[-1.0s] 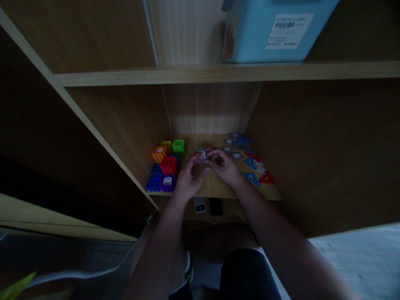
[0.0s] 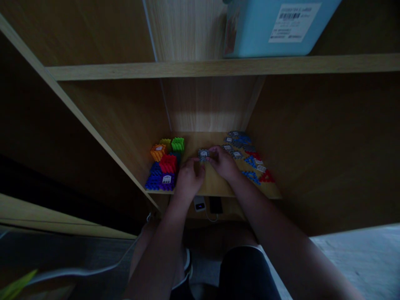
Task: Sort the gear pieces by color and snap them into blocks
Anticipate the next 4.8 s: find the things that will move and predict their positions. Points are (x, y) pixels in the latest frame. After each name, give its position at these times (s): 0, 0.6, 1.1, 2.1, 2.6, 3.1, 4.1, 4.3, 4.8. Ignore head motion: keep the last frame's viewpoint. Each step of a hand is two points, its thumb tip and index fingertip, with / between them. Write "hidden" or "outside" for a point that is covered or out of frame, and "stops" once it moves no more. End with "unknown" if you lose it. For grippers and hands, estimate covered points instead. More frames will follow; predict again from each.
gray gear tile with white window: (237, 154) (237, 154) (237, 154) (227, 154) (223, 153) (208, 159) (200, 160) (199, 161) (201, 154)
left hand: (201, 167)/(200, 161) (202, 167)/(202, 162) (202, 168)/(201, 162) (202, 167)/(201, 162) (202, 167)/(201, 162) (210, 169)/(206, 161) (197, 163)/(193, 153) stops
right hand: (208, 158)/(209, 152) (208, 158)/(209, 152) (208, 159)/(208, 152) (223, 156)/(226, 151) (219, 153)/(220, 147) (207, 161)/(206, 159) (205, 165)/(201, 159) (200, 170)/(198, 160) (205, 159)/(206, 154)

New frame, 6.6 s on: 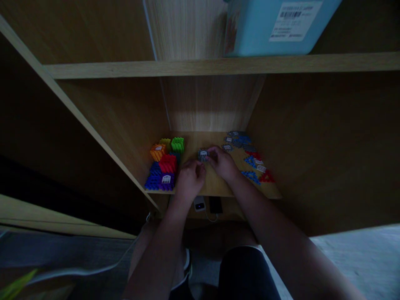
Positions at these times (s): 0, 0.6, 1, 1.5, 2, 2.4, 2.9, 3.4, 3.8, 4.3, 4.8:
gray gear tile with white window: (227, 147) (225, 149) (223, 151) (207, 155) (199, 156) (198, 158) (204, 151) stops
left hand: (201, 168)/(203, 167) (201, 168)/(203, 167) (200, 168)/(203, 167) (207, 171)/(205, 157) (197, 163)/(193, 151) (193, 161)/(193, 154) (196, 165)/(196, 158) (200, 168)/(203, 166) (202, 170)/(204, 169) stops
right hand: (207, 157)/(207, 153) (222, 156)/(226, 152) (225, 154)/(226, 148) (207, 159)/(207, 153) (204, 163)/(200, 157) (201, 165)/(202, 159) (208, 155)/(210, 151) (207, 156)/(208, 151) (207, 157)/(208, 151) (206, 156)/(208, 151) (227, 151)/(240, 147)

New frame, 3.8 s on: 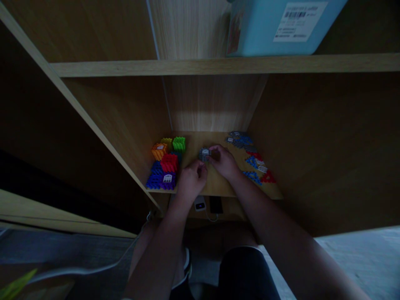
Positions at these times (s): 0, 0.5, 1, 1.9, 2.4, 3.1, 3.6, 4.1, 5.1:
plain gray gear tile: (239, 143) (239, 143) hidden hidden (226, 149) (209, 155) (208, 160) (209, 160) (207, 162)
left hand: (203, 169)/(206, 169) (203, 169)/(206, 170) (203, 170)/(206, 170) (203, 170)/(206, 170) (203, 170)/(206, 170) (203, 165)/(199, 155) (201, 166)/(202, 160) (204, 166)/(202, 158) (202, 166)/(203, 161)
right hand: (208, 156)/(209, 151) (207, 156)/(209, 151) (228, 151)/(241, 147) (222, 156)/(228, 151) (225, 153)/(223, 148) (212, 158)/(213, 158) (211, 161)/(210, 161) (208, 161)/(207, 161) (207, 164)/(211, 164)

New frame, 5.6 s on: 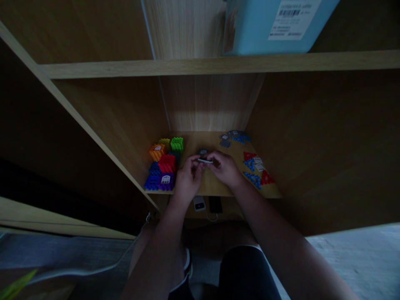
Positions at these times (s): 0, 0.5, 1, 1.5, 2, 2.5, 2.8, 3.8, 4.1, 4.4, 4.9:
plain gray gear tile: (205, 161) (207, 164) (205, 161) (201, 161) (202, 160) (203, 154) stops
left hand: (201, 166)/(200, 158) (201, 166)/(201, 161) (199, 165)/(200, 161) (195, 164)/(196, 160) (196, 164)/(197, 161) (195, 163)/(191, 157) (202, 166)/(201, 166) (209, 171)/(203, 180) stops
right hand: (206, 163)/(207, 163) (206, 165)/(208, 164) (203, 164)/(206, 162) (208, 159)/(209, 159) (208, 159)/(210, 159) (209, 158)/(215, 159) (207, 153)/(213, 152) (206, 154)/(212, 152) (206, 155)/(211, 152) (207, 153)/(212, 151) (222, 156)/(220, 148)

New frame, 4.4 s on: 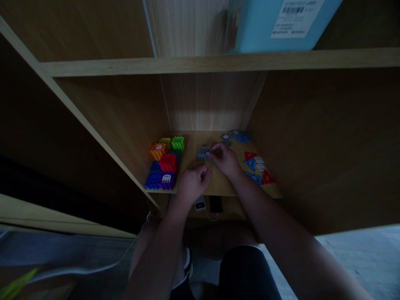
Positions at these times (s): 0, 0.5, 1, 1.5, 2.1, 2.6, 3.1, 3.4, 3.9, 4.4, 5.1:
plain gray gear tile: (227, 142) (223, 144) (220, 145) (216, 147) (207, 156) (205, 155) (205, 154) (207, 147) (205, 150) stops
left hand: (210, 171)/(205, 180) (210, 170)/(204, 180) (210, 170)/(204, 180) (207, 168)/(206, 171) (203, 166)/(205, 161) (200, 164)/(201, 160) (199, 163)/(197, 156) (204, 167)/(203, 165) (209, 170)/(208, 173) (209, 170)/(208, 173) (211, 171)/(208, 177)
right hand: (208, 152)/(213, 150) (223, 155)/(220, 147) (221, 154)/(221, 152) (216, 150)/(217, 150) (209, 164)/(213, 161) (209, 163)/(211, 158) (208, 161)/(213, 157) (210, 150)/(216, 149) (207, 152)/(212, 150) (207, 152)/(212, 151) (210, 150)/(213, 149)

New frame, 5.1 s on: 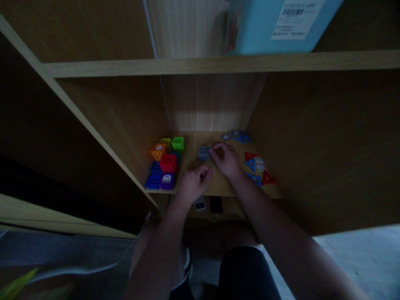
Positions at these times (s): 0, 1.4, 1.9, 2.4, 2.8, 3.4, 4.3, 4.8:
gray gear tile with white window: (226, 137) (222, 138) (213, 145) (216, 150) (216, 150) (222, 155) (221, 150) (218, 138)
pile of red and blue triangle tiles: (258, 168) (258, 168) (258, 168) (254, 158) (253, 154) (250, 147) stops
right hand: (210, 150)/(213, 150) (224, 134)/(231, 131) (216, 143)/(216, 139) (243, 171)/(250, 159) (238, 149)/(240, 141) (226, 158)/(220, 156) (223, 155)/(224, 151) (220, 145)/(224, 143)

